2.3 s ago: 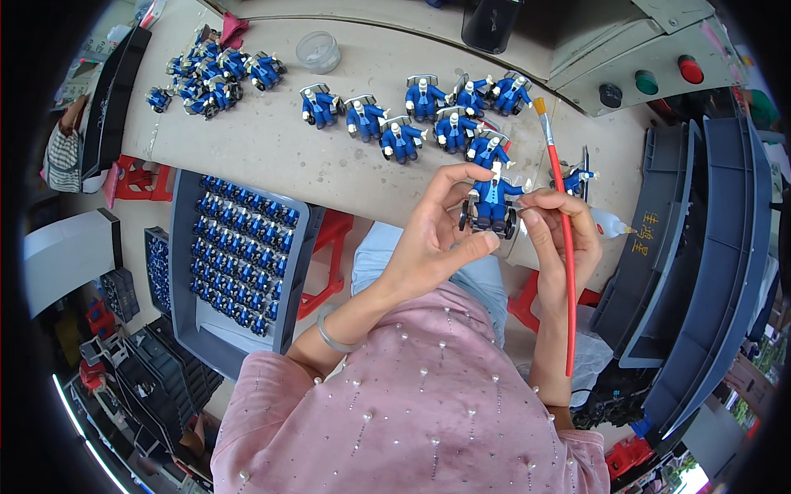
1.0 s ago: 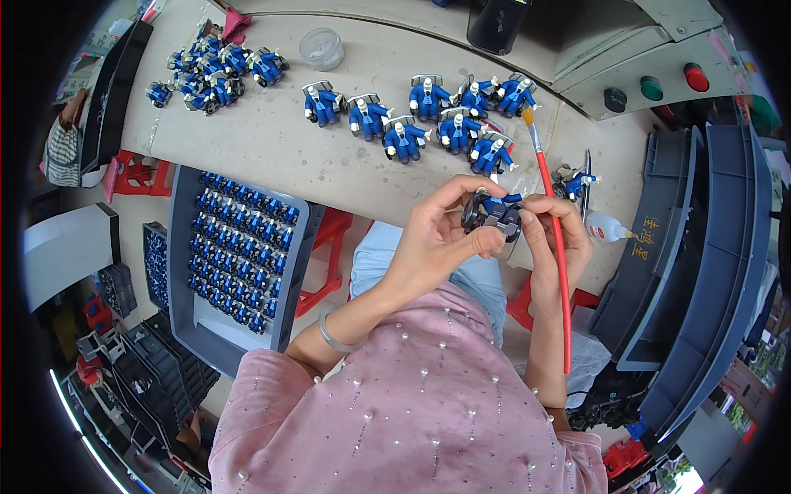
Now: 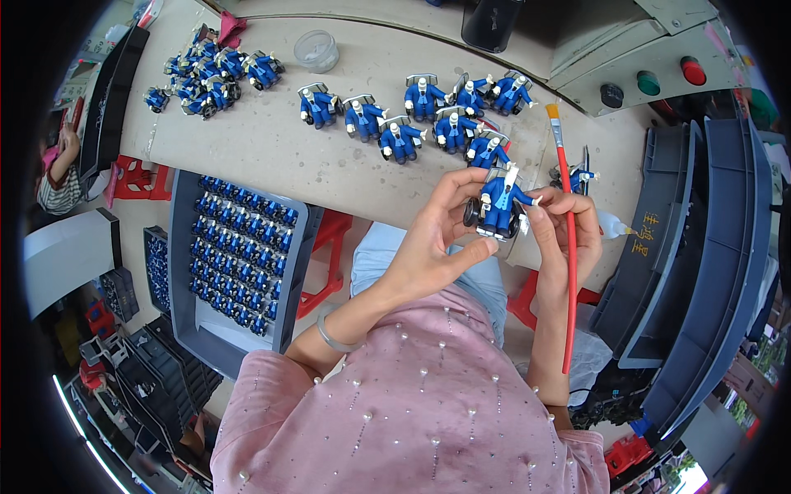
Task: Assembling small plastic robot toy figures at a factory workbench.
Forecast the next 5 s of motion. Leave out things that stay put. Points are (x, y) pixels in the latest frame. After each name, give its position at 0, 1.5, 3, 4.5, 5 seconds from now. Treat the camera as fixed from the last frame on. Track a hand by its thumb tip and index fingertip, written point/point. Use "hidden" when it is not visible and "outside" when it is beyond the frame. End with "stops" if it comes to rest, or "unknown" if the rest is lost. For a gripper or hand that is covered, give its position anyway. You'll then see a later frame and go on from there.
blue-suited wheelchair toy figure: (498, 204) (509, 210) (502, 216) (283, 332) (265, 329)
red-handled paintbrush: (571, 235) (575, 227) (545, 225) (606, 209) (612, 224)
left hand: (498, 248)/(487, 172) (498, 241)/(496, 180) (506, 262)/(465, 167) (287, 339)/(272, 337) (256, 304)/(258, 302)
right hand: (532, 211)/(550, 206) (542, 205)/(556, 204) (517, 221)/(530, 203) (578, 195)/(586, 200) (584, 207)/(594, 195)

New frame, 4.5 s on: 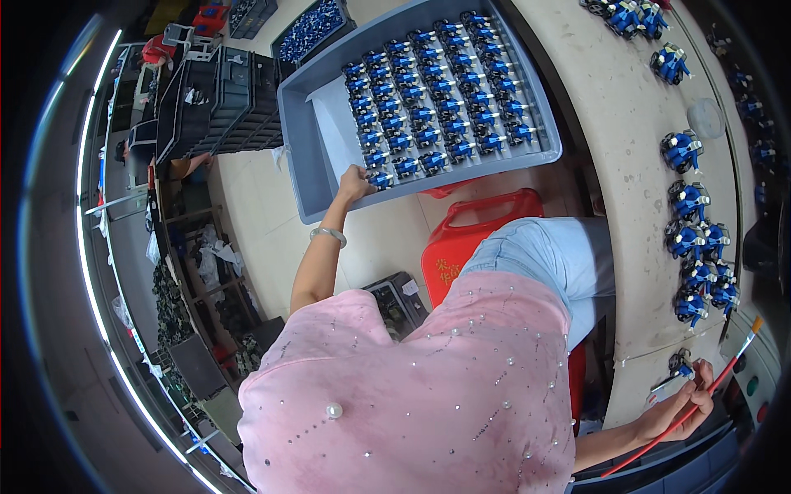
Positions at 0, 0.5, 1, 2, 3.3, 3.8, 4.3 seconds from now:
blue-suited wheelchair toy figure: (378, 180) (412, 181) stops
blue-suited wheelchair toy figure: (681, 364) (681, 364) (684, 364) (652, 383) (654, 373) (652, 375) (641, 380)
red-handled paintbrush: (692, 410) (682, 419) (669, 384) (668, 414) (672, 404) stops
left hand: (375, 189)/(363, 172) (455, 166)/(453, 163) (635, 366)/(649, 363) (652, 373)/(655, 361) (648, 370)/(657, 347) (650, 371)/(657, 350) (651, 356)/(645, 363)
right hand: (694, 388)/(692, 394) (685, 395)/(694, 397) (674, 367)/(686, 377) (662, 402)/(668, 407) (675, 391)/(670, 397) (672, 389)/(666, 399) (665, 391)/(662, 402)

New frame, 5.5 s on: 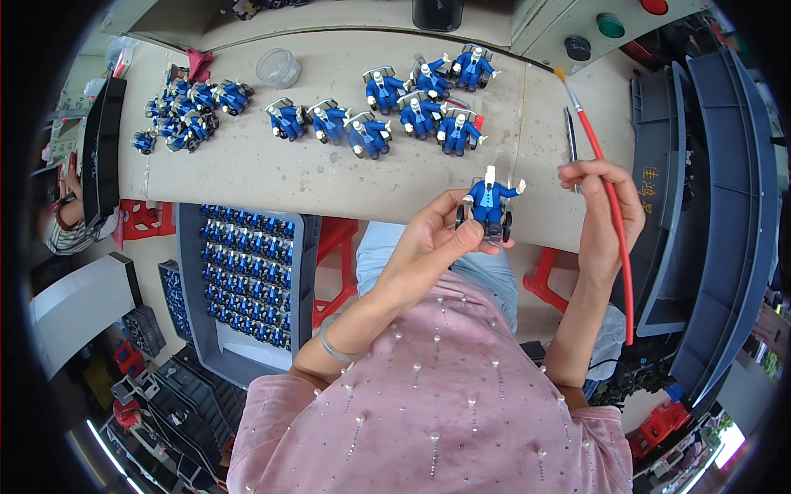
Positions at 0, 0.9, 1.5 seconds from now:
red-handled paintbrush: (614, 200) (575, 213) (561, 211)
left hand: (483, 222)/(492, 195) (490, 236)/(466, 174) (480, 227)/(469, 172)
right hand: (590, 179)/(580, 163) (534, 206)/(548, 209) (513, 214)/(537, 204)

